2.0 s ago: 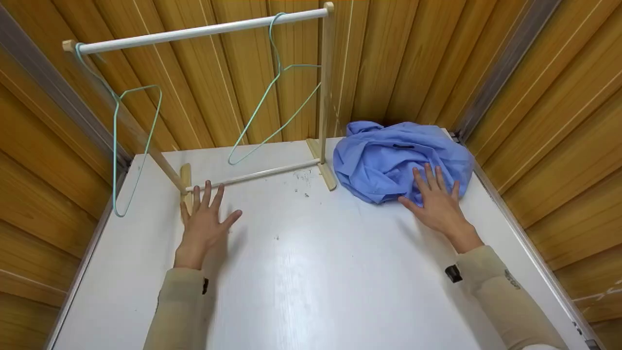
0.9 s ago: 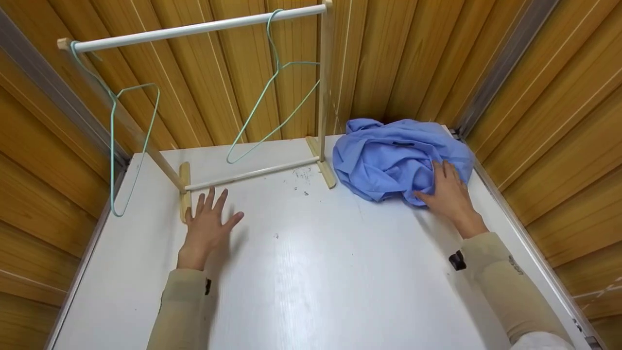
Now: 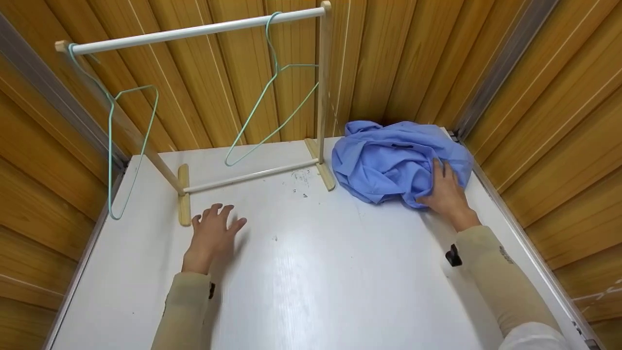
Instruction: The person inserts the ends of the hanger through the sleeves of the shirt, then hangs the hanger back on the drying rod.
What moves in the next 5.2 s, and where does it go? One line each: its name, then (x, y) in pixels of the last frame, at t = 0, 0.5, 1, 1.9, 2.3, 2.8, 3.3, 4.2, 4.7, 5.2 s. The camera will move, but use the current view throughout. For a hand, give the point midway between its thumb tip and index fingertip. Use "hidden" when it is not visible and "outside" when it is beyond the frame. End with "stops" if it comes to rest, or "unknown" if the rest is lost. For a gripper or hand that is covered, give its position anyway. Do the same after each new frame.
blue shirt: (399, 160) (399, 160) (400, 161) (399, 161) (399, 162) (399, 165) (399, 166) (393, 171) (389, 177) (385, 179)
left hand: (243, 216) (244, 219) (244, 221) (246, 222) (246, 222) (247, 223) (249, 225) (255, 225) stops
right hand: (432, 180) (434, 176) (428, 175) (425, 173) (425, 177) (427, 186) (421, 181) (412, 195) (408, 205) (405, 209)

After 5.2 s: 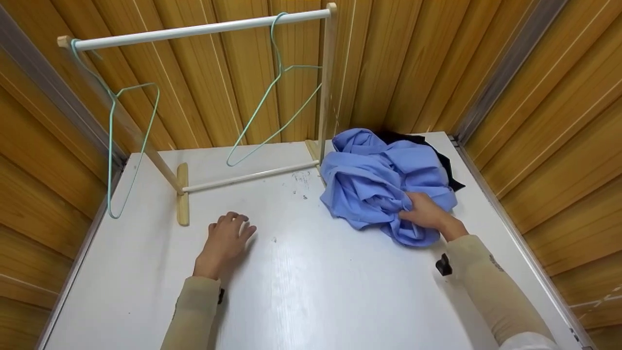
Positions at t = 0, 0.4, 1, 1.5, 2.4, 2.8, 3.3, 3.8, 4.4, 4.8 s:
blue shirt: (386, 183) (384, 185) (379, 187) (367, 191) (344, 201) (340, 203) stops
left hand: (256, 226) (258, 227) (263, 226) (270, 219) (293, 215) (294, 212) (297, 222) (291, 231) (297, 223) (302, 220)
right hand: (405, 213) (401, 217) (393, 221) (383, 228) (363, 237) (361, 241) (358, 240) (357, 234) (357, 225) (359, 216)

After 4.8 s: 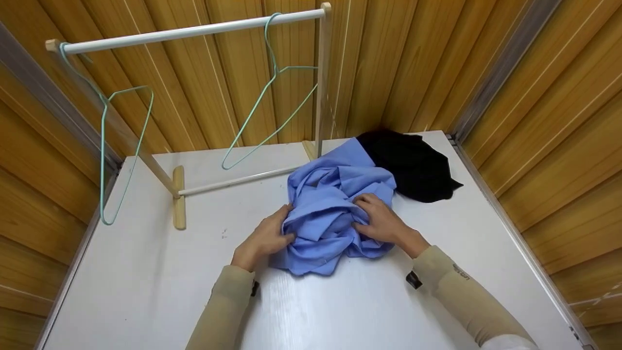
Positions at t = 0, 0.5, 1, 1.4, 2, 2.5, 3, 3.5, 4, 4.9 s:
blue shirt: (333, 207) (332, 209) (329, 212) (328, 215) (326, 221) (326, 222) (326, 224) (323, 227) (318, 227) (312, 221)
left hand: (299, 223) (301, 227) (303, 226) (304, 231) (304, 228) (305, 225) (305, 227) (300, 236) (292, 241) (278, 223)
right hand: (357, 218) (359, 213) (356, 213) (352, 221) (352, 233) (349, 228) (349, 222) (347, 221) (344, 224) (342, 214)

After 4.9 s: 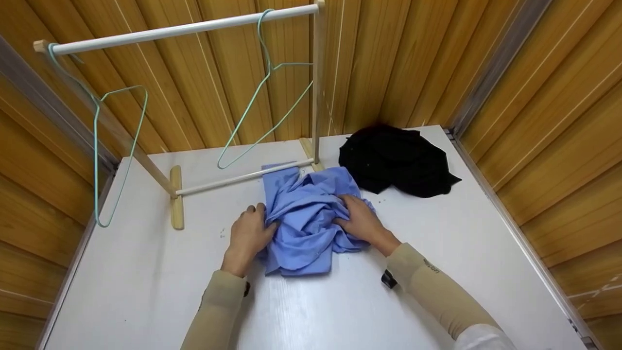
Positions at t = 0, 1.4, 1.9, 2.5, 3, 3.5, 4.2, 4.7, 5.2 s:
left hand: (276, 221) (275, 222) (275, 216) (280, 235) (272, 227) (263, 211) (255, 201) (259, 206) (265, 228)
right hand: (341, 211) (358, 212) (362, 205) (366, 197) (365, 200) (365, 210) (364, 191) (363, 195) (364, 196)

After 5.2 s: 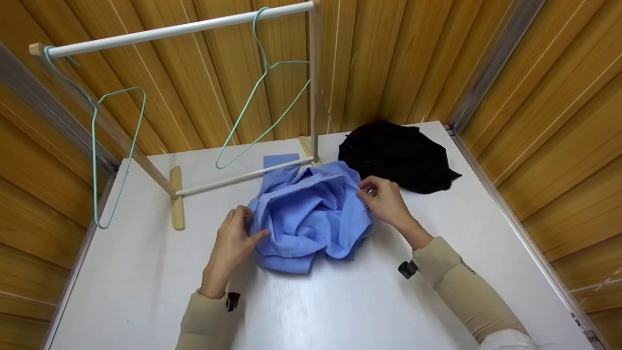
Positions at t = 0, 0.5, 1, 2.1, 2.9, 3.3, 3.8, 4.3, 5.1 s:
left hand: (265, 227) (262, 226) (260, 217) (253, 204) (248, 199) (252, 204) (253, 207) (243, 209) (203, 212)
right hand: (363, 194) (362, 198) (362, 209) (364, 186) (368, 176) (368, 181) stops

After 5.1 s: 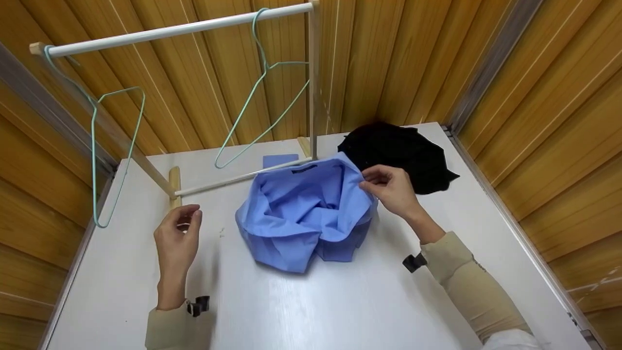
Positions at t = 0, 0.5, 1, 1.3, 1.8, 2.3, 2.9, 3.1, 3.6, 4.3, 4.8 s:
mint green wire hanger: (113, 137) (113, 137) (113, 137) (113, 137) (113, 137) (114, 137) (115, 136) (115, 134) (114, 135) (116, 134) (126, 132)
left hand: (202, 213) (184, 217) (161, 219) (142, 216) (122, 213) (109, 204) (115, 191) (117, 190) (116, 186) (117, 180) (114, 179)

